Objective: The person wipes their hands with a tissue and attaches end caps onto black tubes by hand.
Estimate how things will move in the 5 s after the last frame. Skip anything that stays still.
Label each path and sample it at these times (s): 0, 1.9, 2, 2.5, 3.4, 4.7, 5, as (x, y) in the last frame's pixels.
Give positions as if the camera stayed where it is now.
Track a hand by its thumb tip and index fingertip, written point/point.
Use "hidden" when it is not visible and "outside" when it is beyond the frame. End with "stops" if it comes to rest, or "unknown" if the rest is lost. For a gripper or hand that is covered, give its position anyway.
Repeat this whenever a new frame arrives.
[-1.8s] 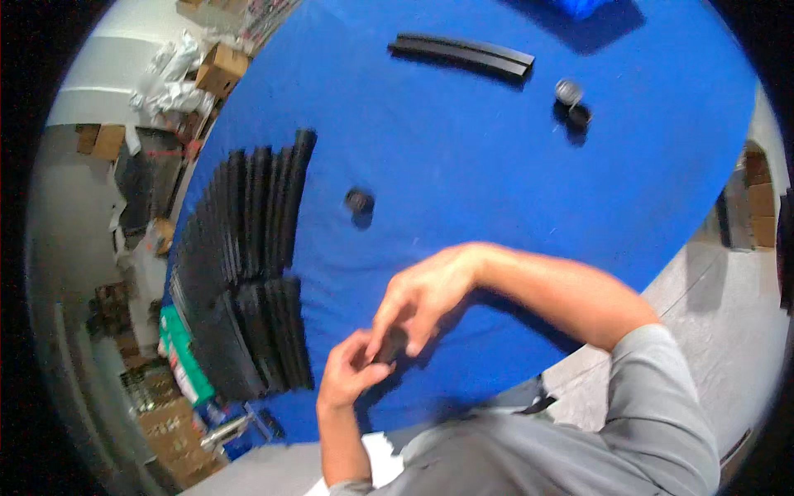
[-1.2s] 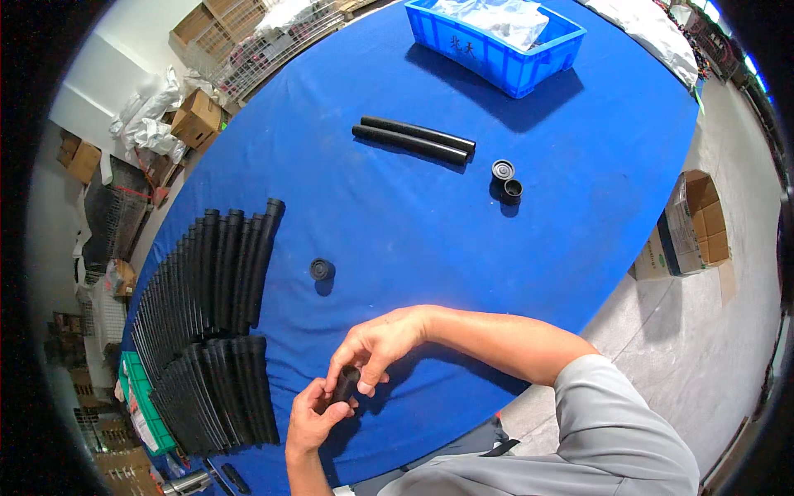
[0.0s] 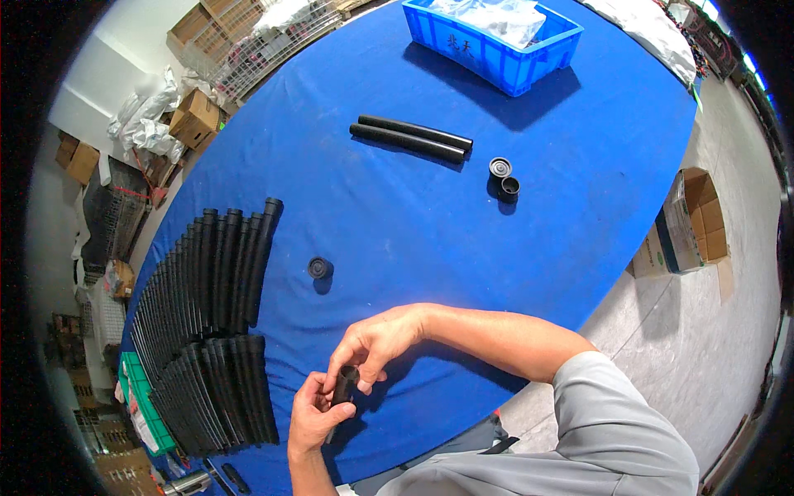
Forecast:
black plastic tube: (341, 394) (277, 280) (272, 277) (284, 312) (322, 412) (303, 355) (301, 356)
black end cap: (319, 268) (319, 268) (319, 268) (346, 277) (340, 330) (344, 311) (346, 312)
left hand: (355, 406)/(337, 382) (298, 292)/(310, 296) (296, 280)/(306, 278) (310, 318)/(323, 321) (303, 432)/(302, 401) (321, 340)/(311, 326) (323, 337)/(314, 325)
right hand: (366, 392)/(332, 392) (353, 282)/(341, 238) (352, 286)/(336, 237) (342, 297)/(330, 263) (354, 343)/(333, 330) (354, 319)/(338, 303) (355, 319)/(342, 302)

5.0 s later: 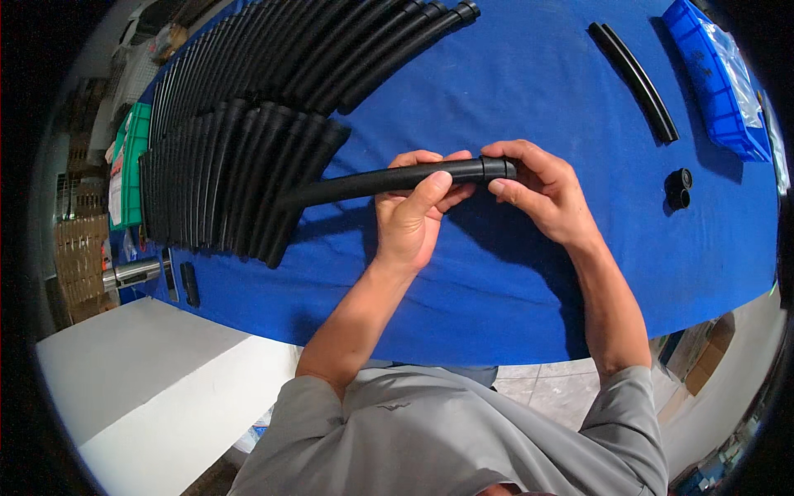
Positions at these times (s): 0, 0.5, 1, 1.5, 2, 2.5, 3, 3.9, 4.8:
black plastic tube: (392, 180) (391, 177) (397, 191) (413, 222) stops
black end cap: (499, 169) (495, 168) (506, 182) (492, 202) (488, 206) (486, 208) (480, 201) (483, 204) (486, 204)
left hand: (440, 174)/(436, 154) (438, 174)/(434, 155) (437, 188)/(441, 169) (404, 235)/(396, 198) (409, 234)/(408, 211) (404, 238)/(402, 215) stops
right hand: (495, 182)/(487, 153) (490, 184)/(484, 153) (479, 197)/(478, 163) (455, 224)/(450, 197) (446, 230)/(440, 199) (445, 230)/(437, 201) (441, 225)/(434, 198) (442, 227)/(434, 199) (446, 230)/(433, 202)

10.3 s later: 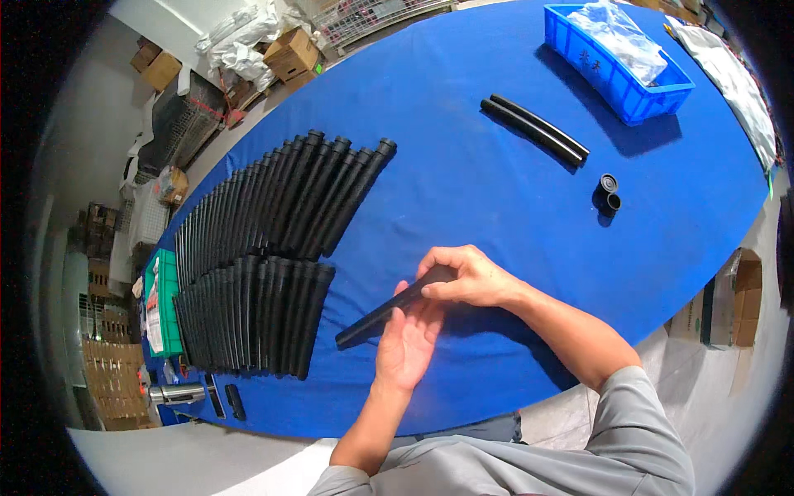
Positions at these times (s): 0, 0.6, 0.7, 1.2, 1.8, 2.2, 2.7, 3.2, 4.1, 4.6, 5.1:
black plastic tube: (392, 309) (387, 277) (386, 277) (382, 277) (385, 268) (383, 269) (380, 271) (384, 270) (385, 274) (390, 275) (389, 295)
black end cap: (442, 274) (447, 256) (444, 256) (442, 257) (452, 243) (452, 240) (449, 237) (452, 237) (450, 242) (450, 240) (440, 252)
left hand: (397, 309)/(411, 286) (370, 288)/(366, 267) (368, 287)/(364, 269) (367, 282)/(365, 269) (378, 273)/(370, 260) (385, 271)/(376, 256) (383, 266)/(378, 256) (385, 269)/(380, 255) (382, 278)/(378, 261) (411, 330)/(423, 324) unknown
right hand: (428, 290)/(423, 278) (427, 274)/(422, 258) (428, 272)/(424, 252) (429, 274)/(423, 251) (429, 261)/(423, 243) (433, 257)/(427, 240) (433, 251)/(427, 236) (432, 250)/(428, 238) (428, 256)/(427, 248) (430, 253)/(427, 247) (424, 267)/(422, 263)

